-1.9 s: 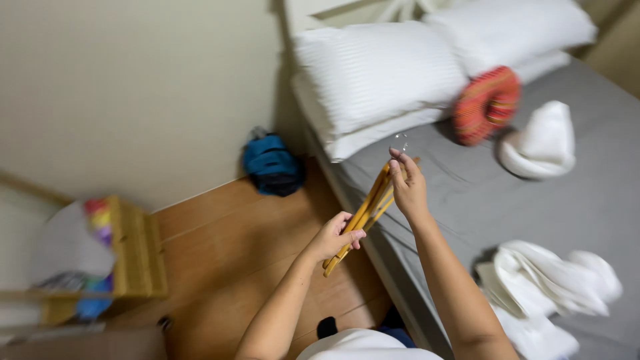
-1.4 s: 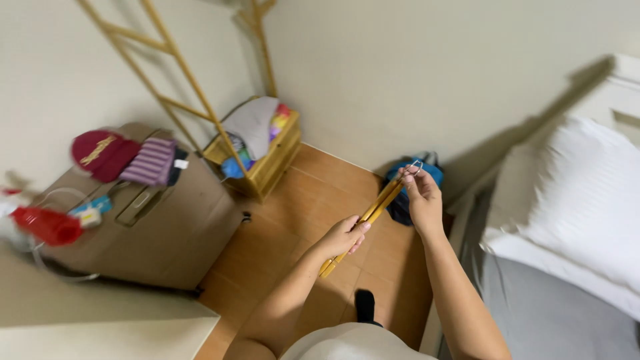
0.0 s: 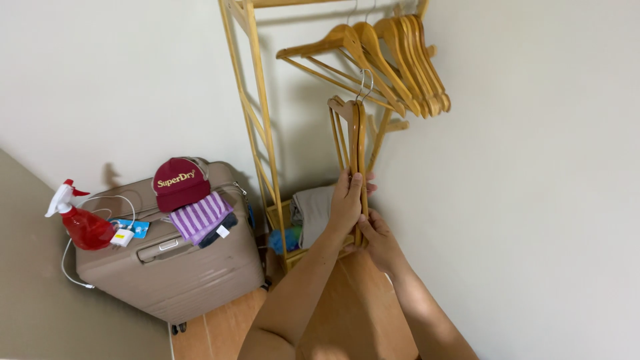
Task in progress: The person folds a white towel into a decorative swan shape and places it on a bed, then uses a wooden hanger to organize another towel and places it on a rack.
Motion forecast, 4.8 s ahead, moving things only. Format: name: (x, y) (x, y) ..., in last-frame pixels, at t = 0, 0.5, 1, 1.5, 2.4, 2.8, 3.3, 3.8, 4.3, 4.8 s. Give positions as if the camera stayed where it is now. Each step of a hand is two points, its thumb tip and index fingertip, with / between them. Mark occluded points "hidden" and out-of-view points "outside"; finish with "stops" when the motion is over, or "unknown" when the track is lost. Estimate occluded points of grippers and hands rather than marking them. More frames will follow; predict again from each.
wooden hanger: (351, 140) (297, 138) (284, 137) (300, 123) hidden hidden hidden hidden hidden hidden
wooden hanger: (361, 145) (334, 127) (324, 129) (337, 122) hidden hidden hidden hidden hidden hidden
left hand: (356, 174)/(364, 170) (316, 156)/(316, 151) (297, 141)/(300, 142) (327, 168)/(307, 161) outside unknown
right hand: (363, 215)/(351, 214) (366, 179)/(352, 183) (349, 163)/(335, 171) (371, 178)/(362, 178) outside outside unknown

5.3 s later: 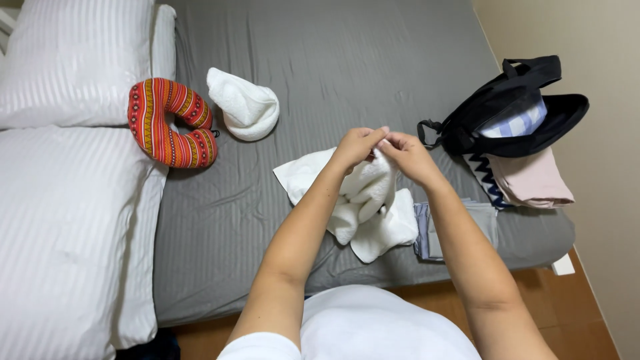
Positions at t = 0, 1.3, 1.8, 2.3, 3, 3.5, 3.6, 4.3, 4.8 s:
white towel with black tag: (360, 200) (333, 187) (329, 188) (336, 186) (321, 187) (338, 181) (339, 186) (330, 184) (329, 193)
left hand: (384, 129)/(382, 143) (327, 142)/(324, 122) (336, 143)/(341, 140) (306, 143)/(308, 137) (342, 141)/(337, 137) (307, 119)/(303, 116) (314, 121)/(311, 121) (323, 125)/(320, 124) (325, 156)/(329, 148)
right hand: (380, 144)/(375, 143) (345, 151)/(343, 147) (353, 175)/(357, 169) (383, 162)/(381, 153) (346, 152)/(350, 145) (401, 167)/(396, 157) (402, 161)/(392, 151) (355, 152)/(341, 133) (352, 152)/(348, 146)

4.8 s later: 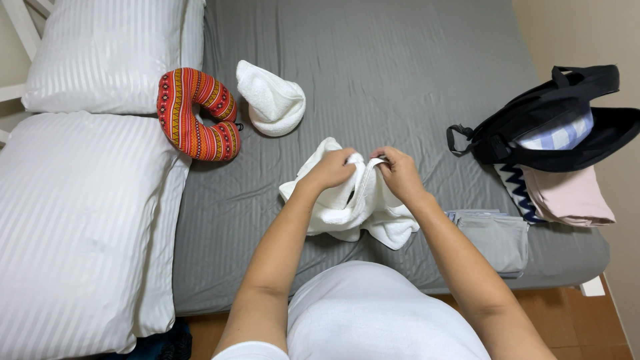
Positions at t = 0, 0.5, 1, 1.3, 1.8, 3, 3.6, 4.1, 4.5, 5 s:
white towel with black tag: (352, 202) (350, 199) (347, 202) (354, 196) (352, 200) (348, 184) (353, 174) (395, 162) (455, 173) (432, 161)
left hand: (351, 165)/(355, 157) (339, 148)/(341, 141) (362, 171)/(360, 154) (356, 158)/(353, 156) (351, 144)/(355, 146) (345, 143)/(350, 130) (343, 164)/(346, 158) (347, 135)/(345, 138) (411, 162)/(401, 154) (369, 150)/(362, 150)
right hand: (379, 163)/(374, 157) (360, 180)/(358, 173) (364, 164)/(363, 161) (385, 166)/(388, 158) (393, 161)/(388, 156) (390, 100)/(387, 97) (430, 100)/(432, 98) (548, 116)/(557, 117) outside (508, 55)/(514, 53)

